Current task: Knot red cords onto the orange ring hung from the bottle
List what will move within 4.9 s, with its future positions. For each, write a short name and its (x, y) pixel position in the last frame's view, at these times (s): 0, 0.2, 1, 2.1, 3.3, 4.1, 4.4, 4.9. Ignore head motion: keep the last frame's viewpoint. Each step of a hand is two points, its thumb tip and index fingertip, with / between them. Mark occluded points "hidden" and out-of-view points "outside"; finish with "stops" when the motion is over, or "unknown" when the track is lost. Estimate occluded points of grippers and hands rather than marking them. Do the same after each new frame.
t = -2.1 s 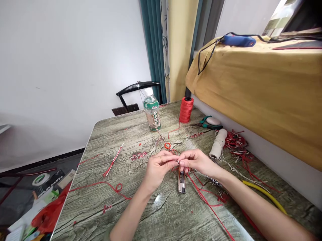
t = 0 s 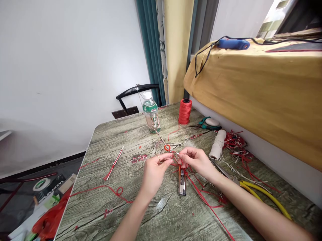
bunch of red cords: (187, 175) (187, 175) (188, 175) (187, 175) (185, 168) (194, 180) (195, 183) (195, 184)
left hand: (172, 159)/(173, 155) (173, 159)/(173, 160) (176, 163)/(176, 165) (176, 162)/(176, 162) (183, 167)/(182, 166) (187, 172)/(186, 170) stops
right hand: (180, 155)/(179, 159) (180, 155)/(179, 160) (177, 161)/(177, 164) (179, 160)/(177, 162) (188, 173)/(186, 169) (194, 178)/(195, 162) (197, 180)/(191, 174) (199, 181)/(195, 176)

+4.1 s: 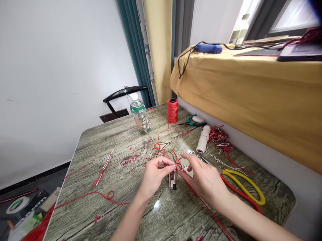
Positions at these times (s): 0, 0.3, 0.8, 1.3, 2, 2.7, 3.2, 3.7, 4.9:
bunch of red cords: (181, 173) (182, 175) (182, 176) (182, 176) (182, 177) (184, 182) (185, 181) (183, 175) (183, 179)
left hand: (175, 166)/(174, 165) (177, 167)/(176, 166) (176, 167)/(175, 166) (177, 168)/(176, 166) (167, 160)/(166, 158) (172, 172)/(173, 172) (166, 170)/(164, 170) (159, 167)/(158, 170) (191, 183)/(200, 192)
right hand: (181, 171)/(182, 156) (184, 172)/(179, 168) (186, 172)/(182, 168) (187, 174)/(181, 170) (196, 193)/(192, 196) (203, 212)/(204, 224) (204, 218)/(205, 223) (216, 179)/(217, 186) (204, 210)/(202, 215)

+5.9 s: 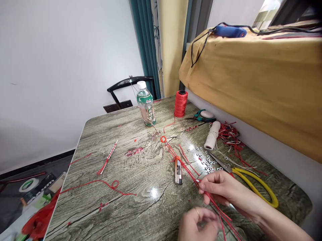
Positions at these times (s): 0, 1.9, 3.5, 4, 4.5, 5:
bunch of red cords: (192, 177) (196, 183) (191, 173) (187, 170) stops
left hand: (215, 216)/(214, 213) (229, 212)/(226, 222) (168, 146)/(168, 147) stops

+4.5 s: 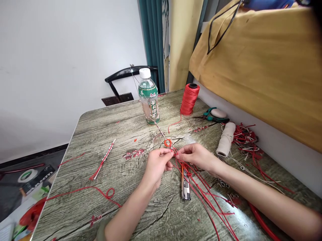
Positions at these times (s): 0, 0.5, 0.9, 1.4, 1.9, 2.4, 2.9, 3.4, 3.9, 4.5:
bunch of red cords: (196, 181) (196, 181) (196, 182) (197, 181) (197, 179) (200, 185) (200, 183) (201, 185) (204, 190) (201, 185)
left hand: (175, 152)/(174, 153) (174, 152)/(174, 154) (175, 154)/(174, 155) (173, 155)/(172, 156) (167, 152)/(166, 154) (141, 174)/(140, 166) (133, 184)/(133, 187) (119, 193)/(122, 189) (123, 191)/(129, 179) (172, 164)/(170, 160)
right hand: (178, 157)/(176, 160) (180, 157)/(179, 161) (177, 158)/(181, 160) (177, 152)/(177, 157) (187, 143)/(185, 147) (205, 151)/(201, 150) (183, 147)/(183, 148) (204, 144)/(201, 144) (207, 150)/(199, 145) (193, 149)/(186, 150)

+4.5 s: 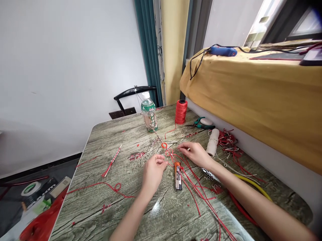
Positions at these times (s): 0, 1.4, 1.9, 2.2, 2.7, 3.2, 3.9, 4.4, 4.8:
orange and black lighter: (178, 176) (173, 176) (150, 183) (135, 188) stops
left hand: (167, 161)/(166, 159) (174, 181)/(171, 180) (154, 176)/(154, 178) (170, 168)/(170, 169) (172, 163)/(173, 162) (173, 163)/(173, 163) (173, 161)/(174, 161) stops
right hand: (182, 149)/(177, 150) (186, 149)/(181, 149) (185, 153)/(181, 155) (184, 156)/(182, 157) (183, 149)/(182, 151) (179, 159)/(179, 161) (180, 156)/(181, 159) (178, 161)/(180, 163) (178, 156)/(179, 157)

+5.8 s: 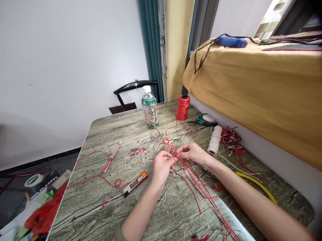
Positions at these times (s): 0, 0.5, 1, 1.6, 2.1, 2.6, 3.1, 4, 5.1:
left hand: (177, 157)/(171, 157) (176, 154)/(171, 156) (178, 159)/(178, 155) (175, 159)/(177, 159) (173, 154)/(173, 153) (164, 151)/(165, 151) (158, 153)/(160, 153) (163, 146)/(163, 144) (173, 151)/(172, 149)
right hand: (178, 156)/(176, 155) (179, 156)/(177, 149) (179, 156)/(176, 150) (180, 149)/(178, 150) (182, 147)/(178, 146) (181, 148)/(179, 151) (184, 143)/(185, 146) (177, 163)/(176, 164) (181, 152)/(179, 156)

